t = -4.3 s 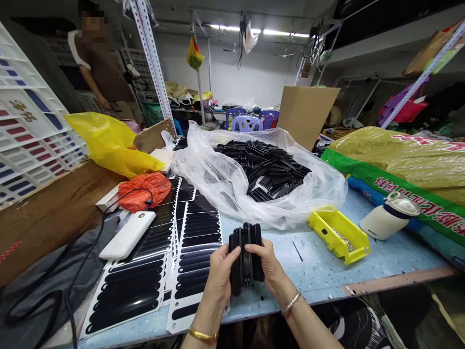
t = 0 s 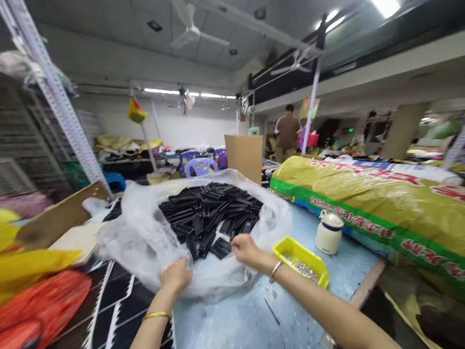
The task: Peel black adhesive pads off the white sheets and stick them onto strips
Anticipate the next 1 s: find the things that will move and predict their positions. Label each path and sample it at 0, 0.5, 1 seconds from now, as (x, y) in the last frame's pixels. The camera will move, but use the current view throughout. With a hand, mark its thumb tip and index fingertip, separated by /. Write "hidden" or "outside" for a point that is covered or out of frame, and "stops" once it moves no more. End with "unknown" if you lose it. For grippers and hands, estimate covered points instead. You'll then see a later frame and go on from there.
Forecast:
clear plastic bag of black strips: (200, 231) (212, 237) (214, 236)
left hand: (190, 270)/(189, 266) (192, 256)/(194, 256) (205, 256)/(205, 249)
right hand: (236, 250)/(232, 253) (224, 268)/(231, 256) (224, 264)/(232, 252)

